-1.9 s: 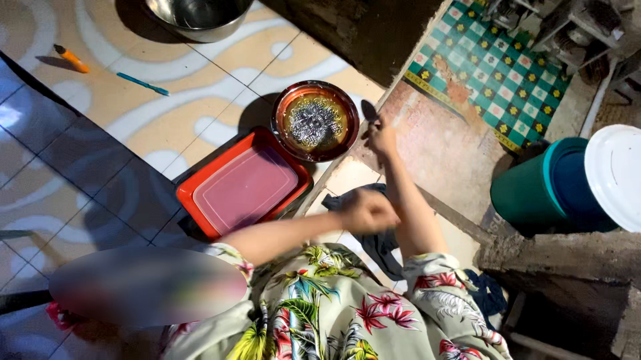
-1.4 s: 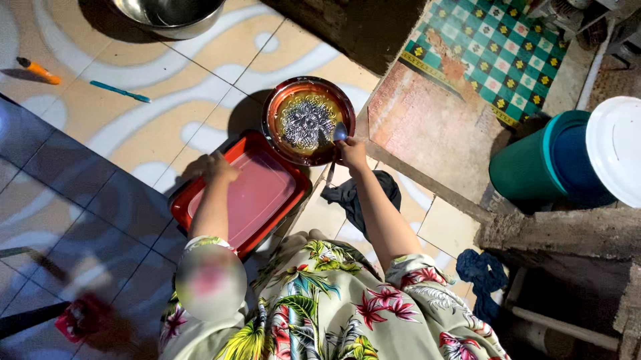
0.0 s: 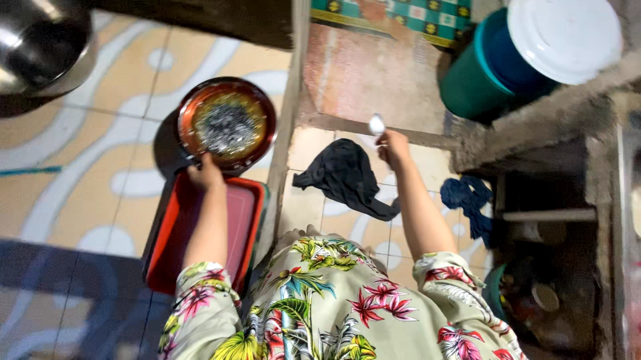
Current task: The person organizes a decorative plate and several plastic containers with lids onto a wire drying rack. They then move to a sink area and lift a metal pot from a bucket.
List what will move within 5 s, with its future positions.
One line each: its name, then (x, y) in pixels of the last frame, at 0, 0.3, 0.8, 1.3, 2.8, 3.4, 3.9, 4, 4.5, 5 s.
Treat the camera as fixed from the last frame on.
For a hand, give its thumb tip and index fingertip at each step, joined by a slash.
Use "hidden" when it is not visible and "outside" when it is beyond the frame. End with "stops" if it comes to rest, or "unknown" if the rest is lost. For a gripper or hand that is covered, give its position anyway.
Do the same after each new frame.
metal spoon: (379, 130) (480, 151) (625, 225) outside hidden hidden hidden hidden hidden hidden
decorative embossed metal plate: (226, 125) (237, 117) (430, 149) (548, 209) (565, 216) outside outside outside outside outside
rainbow metal pot with embossed lid: hidden hidden hidden (549, 215) (531, 228) (546, 209) (545, 203) (542, 201) (537, 198) (478, 186)
left hand: (207, 149)/(200, 157) (220, 143)/(210, 148) (399, 151)/(394, 146) (523, 190)/(522, 188) (538, 193)/(534, 191) (513, 192)/(511, 188) (512, 188)/(510, 184) (509, 188)/(508, 183) (499, 186)/(497, 181) (438, 184)/(435, 179)
right hand: (384, 135)/(380, 142) (482, 159)/(477, 158) (617, 233)/(614, 230) outside (631, 258)/(625, 250) outside outside outside/(639, 251) (637, 229)/(619, 230) (526, 188)/(528, 190)

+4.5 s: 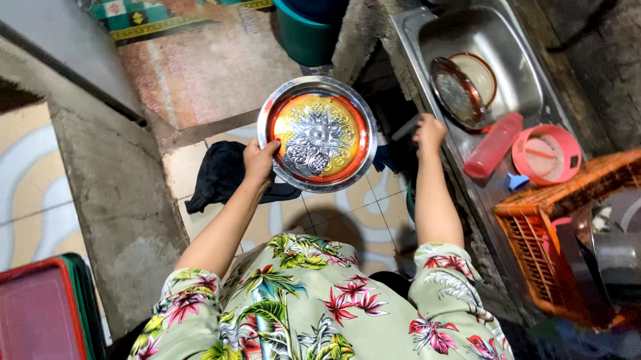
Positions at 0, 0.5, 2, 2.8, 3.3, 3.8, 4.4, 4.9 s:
rainbow metal pot with embossed lid: (317, 134) (254, 152) (34, 317) outside (24, 323) (122, 290) outside outside
stack of plastic trays with red top and pink lid: (45, 315) (45, 315) (61, 328) (82, 340) (107, 322) (156, 301) outside outside
left hand: (277, 142)/(276, 137) (212, 171)/(210, 167) outside outside outside outside outside outside
right hand: (426, 113)/(419, 120) (300, 131)/(303, 131) (91, 290)/(87, 287) (31, 325)/(35, 324) (73, 281)/(76, 288) (163, 266)/(164, 265) outside outside

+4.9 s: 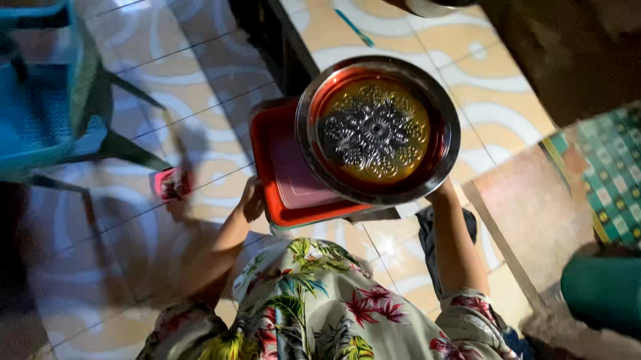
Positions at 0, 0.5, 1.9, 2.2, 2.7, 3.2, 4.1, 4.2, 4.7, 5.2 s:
rainbow metal pot with embossed lid: (378, 130) (293, 53) outside outside (375, 47) (374, 208) outside outside outside outside
stack of plastic trays with red top and pink lid: (309, 165) (245, 113) outside outside (314, 16) (339, 142) (360, 335) (367, 358) outside outside
left hand: (272, 182)/(281, 181) (207, 142)/(215, 137) outside outside outside/(293, 3) (330, 102)/(333, 120) (385, 281)/(380, 290) (396, 304)/(389, 313) outside outside
right hand: (420, 158)/(414, 147) (345, 70)/(332, 70) outside outside (394, 69)/(395, 73) (378, 224)/(382, 228) outside outside outside outside

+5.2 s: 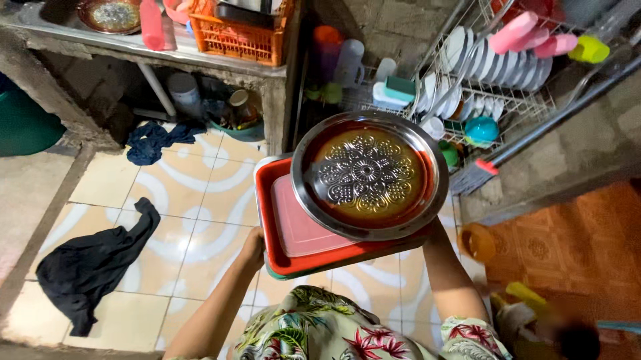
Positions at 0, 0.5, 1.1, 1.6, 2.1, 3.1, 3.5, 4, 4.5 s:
rainbow metal pot with embossed lid: (370, 175) (371, 132) (363, 92) (358, 76) (389, 62) (395, 66) (407, 57) (424, 47) (424, 55)
stack of plastic trays with red top and pink lid: (325, 213) (337, 173) (337, 134) (344, 125) (381, 110) (398, 120) (410, 108) (432, 95) (437, 103)
orange-handled knife: hidden hidden hidden hidden hidden (502, 14) outside outside outside
left hand: (272, 235)/(281, 234) (292, 199)/(296, 200) (303, 158)/(308, 157) (316, 154)/(320, 151) (372, 135)/(365, 128) (393, 153)/(397, 148) (402, 142)/(406, 137) (434, 126)/(431, 118) (445, 132)/(441, 123)
right hand: (392, 176)/(393, 170) (397, 127)/(397, 122) (389, 78)/(388, 73) (389, 58)/(386, 53) (409, 44)/(402, 39) (482, 21)/(485, 10) outside outside (539, 0)/outside

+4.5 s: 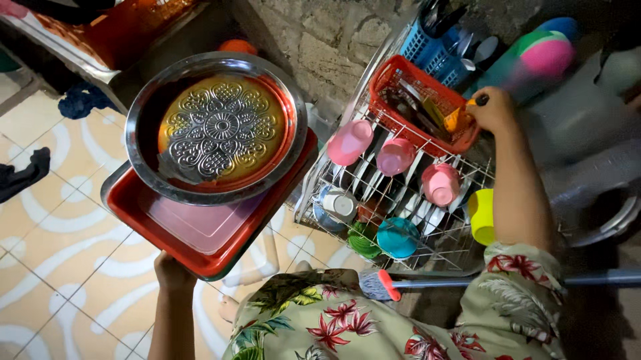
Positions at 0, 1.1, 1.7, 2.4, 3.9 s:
rainbow metal pot with embossed lid: (216, 128) (155, 164) (140, 158) (244, 184) (297, 175)
stack of plastic trays with red top and pink lid: (205, 200) (185, 226) (174, 251) (169, 243) (177, 238)
orange-handled knife: (464, 114) (396, 137) hidden hidden hidden
left hand: (176, 246)/(186, 231) (149, 275)/(159, 256) (130, 314)/(139, 295) (153, 288)/(158, 278) (164, 277)/(167, 267)
right hand: (466, 111)/(475, 100) (224, 194)/(215, 191) (190, 143)/(199, 144) (270, 181)/(270, 184) (309, 178)/(311, 177)

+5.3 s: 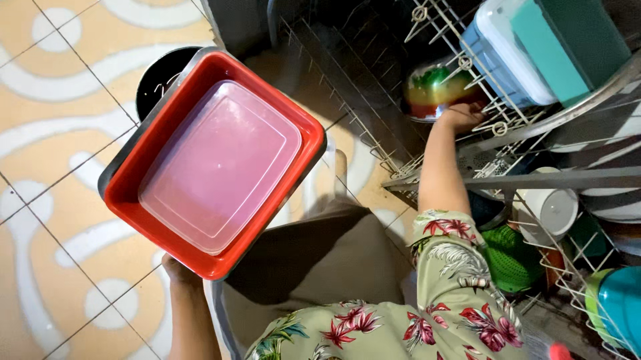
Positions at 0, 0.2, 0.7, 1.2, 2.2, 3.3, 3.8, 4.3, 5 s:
rainbow metal pot with embossed lid: (442, 90) (432, 98) (416, 101) (380, 157) (495, 245) (468, 203) stops
stack of plastic trays with red top and pink lid: (215, 164) (215, 164) (216, 162) (218, 155) (266, 140) (262, 146) (268, 148) (255, 146) (251, 160)
left hand: (179, 240)/(185, 220) (178, 239)/(185, 219) (174, 237)/(185, 216) (158, 231)/(180, 199) (195, 205)/(218, 176) (196, 208)/(213, 186) (214, 213)/(223, 192) (219, 218)/(224, 199) (227, 224)/(227, 203)
right hand: (480, 104)/(477, 105) (472, 106)/(469, 107) (456, 115)/(450, 115) (425, 185)/(419, 179) (506, 276)/(503, 261) (480, 231)/(488, 245) (407, 232)/(408, 230) (345, 169)/(339, 157) (295, 138)/(311, 111)

